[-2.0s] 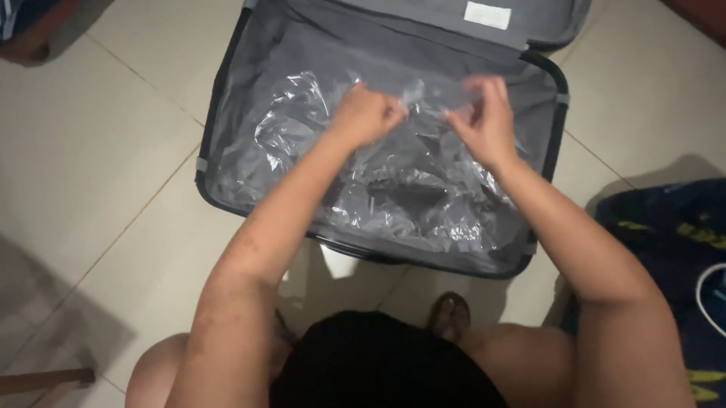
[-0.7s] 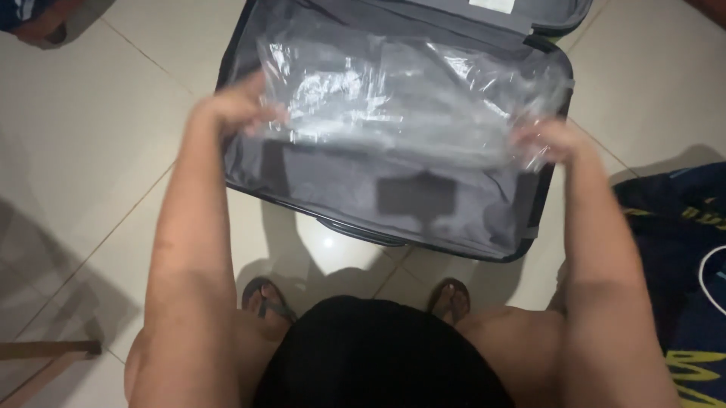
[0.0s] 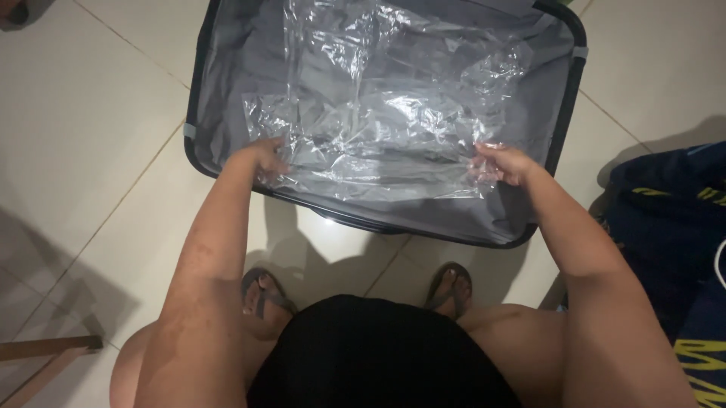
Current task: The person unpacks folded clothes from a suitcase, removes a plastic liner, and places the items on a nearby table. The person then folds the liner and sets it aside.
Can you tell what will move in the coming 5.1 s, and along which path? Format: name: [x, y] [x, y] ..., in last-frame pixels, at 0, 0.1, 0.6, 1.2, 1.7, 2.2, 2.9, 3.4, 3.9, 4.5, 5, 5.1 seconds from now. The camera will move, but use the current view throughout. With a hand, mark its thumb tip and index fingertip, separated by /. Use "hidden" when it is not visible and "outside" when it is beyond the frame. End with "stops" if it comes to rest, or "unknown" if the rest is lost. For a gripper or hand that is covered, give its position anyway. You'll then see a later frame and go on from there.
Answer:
clear plastic liner sheet: [386, 108] [386, 107] [384, 122] [382, 122] [390, 102] outside [416, 61] [406, 78] [376, 101] [343, 74] stops
left hand: [283, 175]/[283, 142] [280, 172]/[281, 147] [281, 171]/[273, 167] [265, 179]/[268, 164] [273, 88]/[290, 66] outside [291, 129]/[277, 82] [278, 143]/[286, 110] [268, 130]/[260, 92] [106, 112]/[64, 39] outside outside
right hand: [477, 148]/[472, 150] [481, 157]/[474, 163] [487, 200]/[486, 203] [490, 200]/[491, 203] [530, 77]/[524, 81] [612, 44]/[616, 30] [526, 128]/[539, 91] [537, 133]/[535, 121] [469, 115]/[490, 73] [201, 84]/[170, 27] outside outside

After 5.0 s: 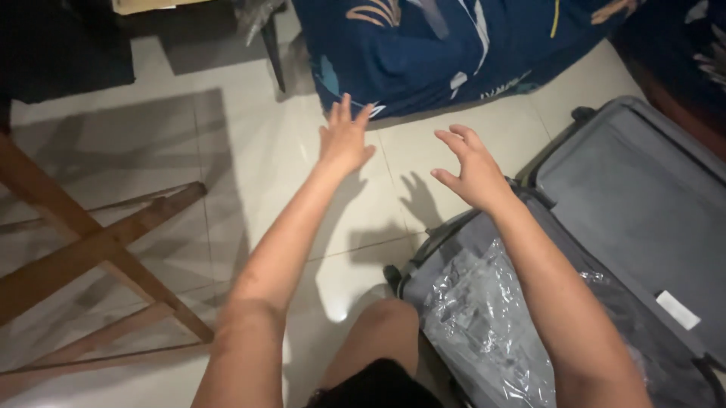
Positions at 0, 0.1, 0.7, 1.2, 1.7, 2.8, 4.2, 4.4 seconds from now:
clear plastic bag: [267, 14] [267, 14] [267, 14] [267, 14] [267, 14] [267, 14] [521, 281] [501, 283]
left hand: [372, 154]/[368, 106] [375, 155]/[372, 107] [389, 146]/[390, 103] [377, 88]/[372, 35] [358, 2]/outside outside [452, 263]/[479, 266] [459, 252]/[471, 256]
right hand: [436, 178]/[439, 136] [435, 172]/[438, 131] [443, 128]/[443, 82] [448, 69]/[448, 15] [409, 32]/outside outside [527, 357]/[529, 340] [524, 335]/[533, 329]

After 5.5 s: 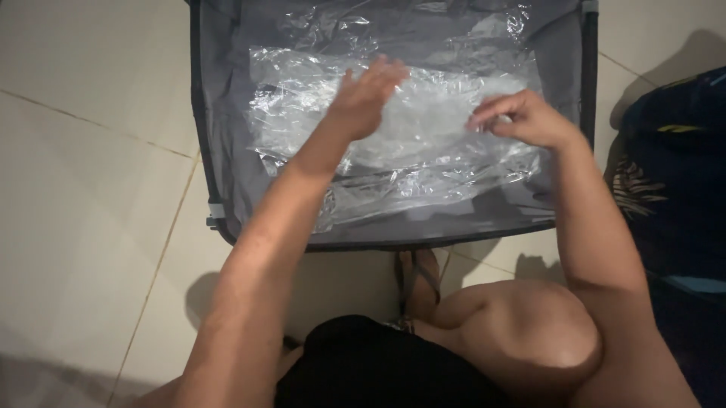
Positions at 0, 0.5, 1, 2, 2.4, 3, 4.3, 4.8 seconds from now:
clear plastic liner sheet: [397, 181] [397, 181] [397, 181] [419, 118] [422, 113] [429, 147] [406, 137] [463, 147]
clear plastic bag: [397, 119] [402, 114] [407, 125] [413, 119] [413, 119] [413, 119] [392, 165] [400, 157]
left hand: [371, 104]/[399, 77] [383, 136]/[380, 128] [332, 104]/[339, 97] [344, 36]/[343, 31] [352, 24]/outside [345, 111]/[386, 106] [288, 106]/[260, 62] [279, 13]/outside
right hand: [491, 131]/[473, 119] [475, 116]/[469, 114] [473, 140]/[479, 122] [509, 30]/[508, 21] [501, 27]/[510, 5] [448, 69]/outside [486, 4]/outside outside

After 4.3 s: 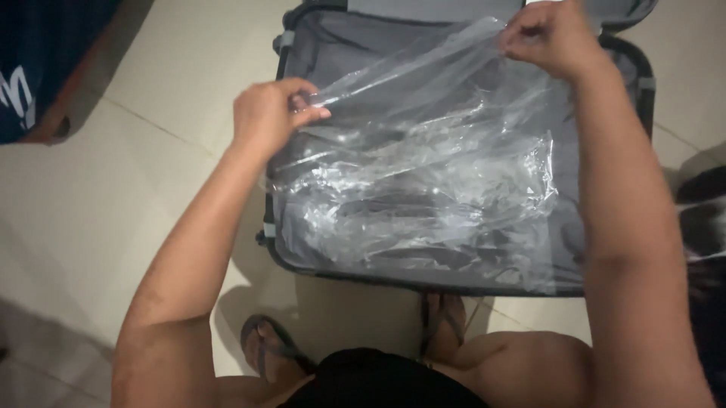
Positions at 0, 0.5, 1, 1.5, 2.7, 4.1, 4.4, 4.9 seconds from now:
clear plastic liner sheet: [420, 142] [443, 109] hidden hidden hidden hidden hidden hidden
clear plastic bag: [414, 187] [420, 173] hidden hidden hidden hidden hidden hidden
left hand: [328, 117]/[310, 81] [328, 30]/[313, 12] unknown
right hand: [506, 51]/[511, 45] [620, 9]/outside unknown

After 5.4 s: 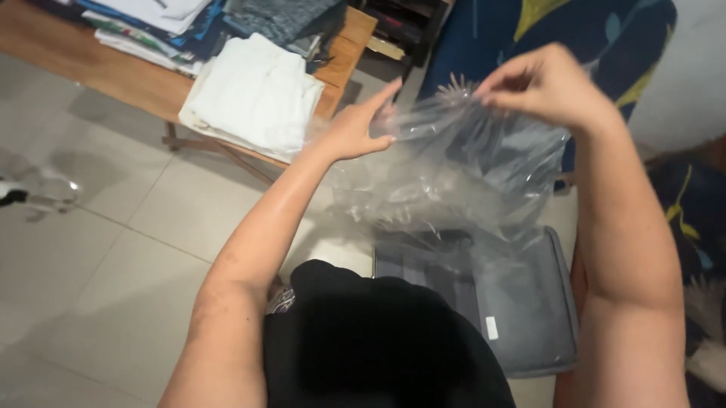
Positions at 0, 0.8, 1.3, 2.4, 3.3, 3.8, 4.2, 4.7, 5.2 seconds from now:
clear plastic liner sheet: [448, 170] [309, 196] [240, 144] outside [223, 48] [236, 74] [241, 88] [191, 55] [187, 80]
left hand: [390, 148]/[394, 80] [210, 181]/[205, 172] [157, 79]/[159, 71] outside outside outside outside [52, 3]/outside [44, 89]/[65, 93]
right hand: [491, 95]/[485, 89] [324, 98]/[320, 90] [339, 10]/outside outside outside outside [340, 2]/outside [340, 46]/[345, 41] [346, 130]/[358, 133]

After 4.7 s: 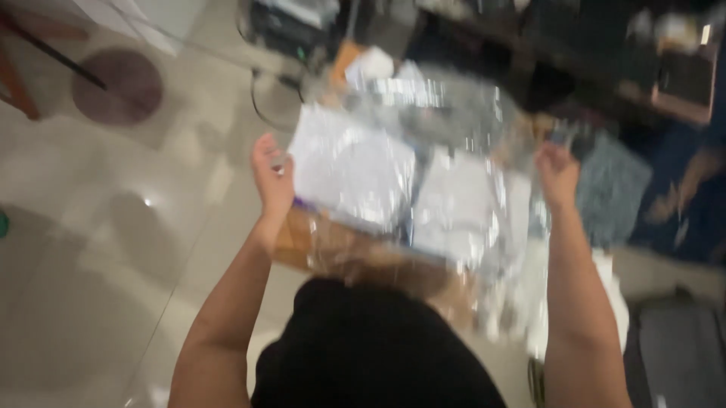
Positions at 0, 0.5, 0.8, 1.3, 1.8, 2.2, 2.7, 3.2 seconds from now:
clear plastic liner sheet: [414, 193] [389, 201] [397, 217] [393, 238] [405, 244] [419, 240] [417, 241] [408, 245]
left hand: [294, 160]/[270, 136] [265, 221]/[270, 214] [286, 232]/[288, 226] [277, 233]/[272, 231] [274, 225]/[275, 225] [289, 219]/[284, 213] [278, 219]/[278, 218] [260, 242]/[261, 240]
right hand: [538, 156]/[541, 149] [532, 230]/[540, 229] [523, 234]/[528, 233] [521, 239]/[524, 233] [544, 237]/[541, 234] [557, 234]/[559, 233] [562, 230]/[561, 229] [557, 254]/[554, 254]

